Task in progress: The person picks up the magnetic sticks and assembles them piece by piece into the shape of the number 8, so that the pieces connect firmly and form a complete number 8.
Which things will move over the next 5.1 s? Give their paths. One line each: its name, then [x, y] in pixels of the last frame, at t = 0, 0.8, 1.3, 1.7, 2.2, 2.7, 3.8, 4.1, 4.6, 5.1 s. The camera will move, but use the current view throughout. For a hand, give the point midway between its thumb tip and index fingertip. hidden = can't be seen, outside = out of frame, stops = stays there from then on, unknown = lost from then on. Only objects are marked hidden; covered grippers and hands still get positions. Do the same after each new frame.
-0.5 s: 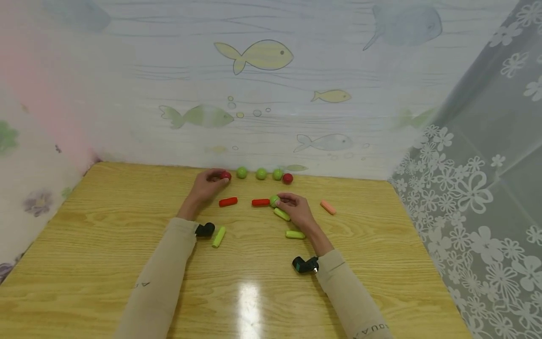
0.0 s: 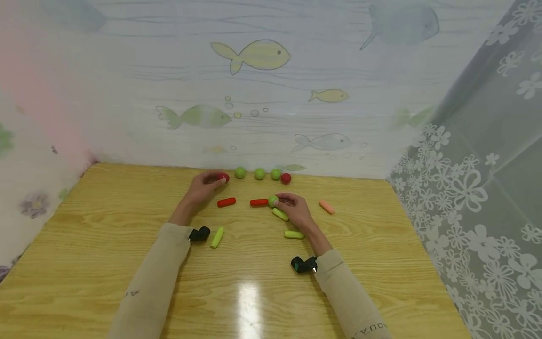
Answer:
red magnetic ball: [224, 178] [234, 195] [241, 210] [237, 205] [240, 199] [242, 200] [244, 196] [245, 202] [246, 195] [246, 194]
red magnetic stick: [226, 202] [226, 202] hidden hidden hidden hidden hidden hidden [227, 183] [225, 184]
left hand: [223, 177] [231, 195] [238, 210] [235, 206] [238, 200] [240, 201] [243, 196] [243, 203] [244, 196] [243, 193]

